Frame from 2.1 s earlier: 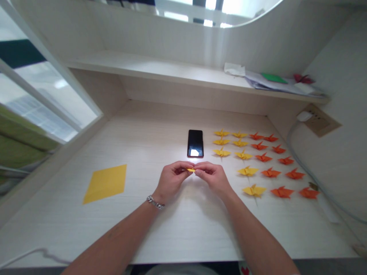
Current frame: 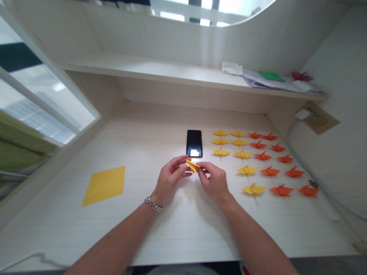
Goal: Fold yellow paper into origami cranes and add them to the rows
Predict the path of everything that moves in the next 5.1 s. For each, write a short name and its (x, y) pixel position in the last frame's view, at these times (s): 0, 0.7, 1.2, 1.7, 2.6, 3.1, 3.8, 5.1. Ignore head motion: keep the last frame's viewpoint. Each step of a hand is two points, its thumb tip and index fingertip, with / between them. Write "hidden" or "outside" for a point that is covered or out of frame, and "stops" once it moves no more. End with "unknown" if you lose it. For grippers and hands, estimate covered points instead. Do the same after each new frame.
partly folded yellow origami paper: (193, 167) (187, 173) (190, 176) (189, 176) (187, 172) (188, 174) stops
left hand: (188, 167)/(189, 156) (191, 174)/(191, 164) (194, 174)/(194, 170) (192, 173)/(192, 167) (190, 169)/(191, 167) (191, 170)/(190, 168) (193, 174)/(194, 168) (197, 178)/(196, 167)
right hand: (200, 170)/(195, 166) (198, 170)/(193, 166) (195, 168)/(194, 169) (196, 169)/(196, 171) (192, 170)/(192, 169) (195, 169)/(193, 169) stops

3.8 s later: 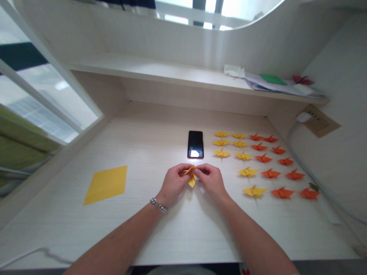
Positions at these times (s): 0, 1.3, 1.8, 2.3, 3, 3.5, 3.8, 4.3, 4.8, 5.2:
left hand: (195, 175)/(195, 168) (199, 179)/(198, 167) (198, 175)/(200, 177) (197, 180)/(198, 183) (197, 184)/(199, 188) (194, 170)/(191, 165) (193, 170)/(191, 165) (191, 168)/(189, 164) (191, 168)/(189, 164) (196, 174)/(195, 166)
right hand: (195, 170)/(194, 170) (197, 170)/(195, 170) (196, 172)/(193, 170) (196, 172)/(193, 172) (196, 172)/(196, 172) (190, 175)/(195, 174) (190, 176)/(192, 176) (190, 183)/(194, 174) (191, 180)/(195, 172) (195, 172)/(193, 171)

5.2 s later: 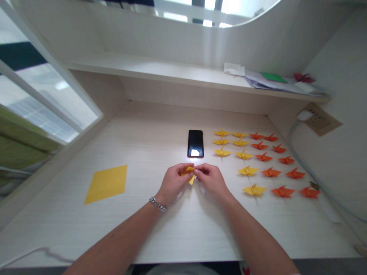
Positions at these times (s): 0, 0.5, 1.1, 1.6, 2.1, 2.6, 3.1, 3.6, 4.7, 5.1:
partly folded yellow origami paper: (190, 173) (197, 168) (198, 175) (195, 173) (195, 174) (195, 175) (195, 178) (196, 181) (197, 183) (195, 178)
left hand: (195, 173)/(195, 166) (189, 164)/(194, 161) (196, 171)/(199, 168) (196, 170)/(197, 167) (195, 169)/(196, 170) (196, 170)/(196, 170) (198, 171)/(197, 174) (200, 175)/(197, 179) (200, 176)/(200, 180) (198, 171)/(196, 171)
right hand: (195, 172)/(193, 170) (199, 167)/(198, 165) (197, 172)/(200, 170) (197, 169)/(193, 167) (197, 170)/(192, 167) (196, 170)/(191, 169) (197, 170)/(194, 168) (197, 170)/(195, 171) (200, 166)/(198, 168) (196, 169)/(192, 169)

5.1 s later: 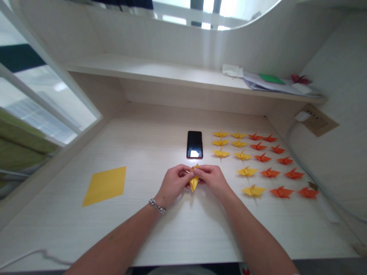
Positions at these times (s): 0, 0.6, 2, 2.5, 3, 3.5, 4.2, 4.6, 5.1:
partly folded yellow origami paper: (194, 180) (197, 173) (199, 169) (198, 169) (195, 171) (193, 176) (193, 175) (196, 173) (196, 176)
left hand: (197, 172)/(195, 172) (198, 174)/(196, 168) (199, 175)/(196, 168) (199, 182)/(196, 169) (194, 172)/(193, 167) (192, 173)/(191, 171) (194, 173)/(191, 167) (198, 177)/(196, 179) (194, 173)/(195, 176)
right hand: (195, 170)/(191, 170) (197, 168)/(195, 168) (198, 167)/(199, 164) (198, 166)/(200, 163) (197, 171)/(197, 167) (198, 171)/(196, 169) (196, 171)/(200, 170) (195, 173)/(195, 170) (196, 171)/(196, 173)

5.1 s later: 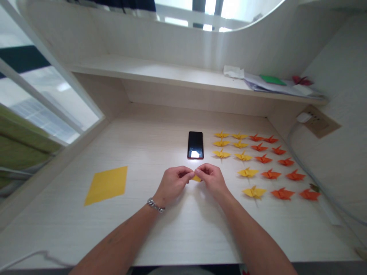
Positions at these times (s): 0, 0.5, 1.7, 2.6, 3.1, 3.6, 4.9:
partly folded yellow origami paper: (196, 176) (194, 172) (190, 167) (190, 165) (190, 165) (191, 170) (194, 177)
left hand: (194, 174)/(195, 176) (194, 173)/(191, 168) (191, 170)/(190, 171) (192, 171)/(190, 169) (192, 171)/(192, 168) (192, 171)/(189, 169) (195, 173)/(194, 170)
right hand: (196, 171)/(197, 173) (197, 169)/(197, 171) (193, 176)/(192, 170) (195, 172)/(191, 167) (197, 170)/(193, 166) (195, 172)/(195, 170) (196, 169)/(200, 168)

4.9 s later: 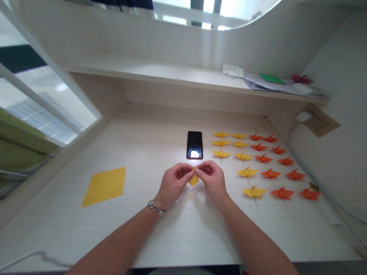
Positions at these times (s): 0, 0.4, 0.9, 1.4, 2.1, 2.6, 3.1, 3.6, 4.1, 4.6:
partly folded yellow origami paper: (194, 177) (194, 180) (195, 181) (191, 175) (191, 174) (193, 173) (188, 175) (189, 175) (196, 180) (192, 168)
left hand: (194, 173)/(194, 170) (195, 175)/(195, 169) (196, 176)/(192, 170) (192, 172)/(186, 167) (193, 171)/(194, 171) (194, 174)/(195, 173) (188, 166)/(188, 168) (192, 169)/(191, 169) (198, 178)/(195, 175) (193, 172)/(189, 164)
right hand: (196, 170)/(199, 168) (196, 170)/(202, 169) (196, 170)/(201, 164) (191, 174)/(193, 173) (192, 175)/(193, 178) (189, 178)/(193, 177) (187, 181)/(190, 184) (191, 173)/(193, 178) (196, 170)/(196, 172) (195, 171)/(195, 163)

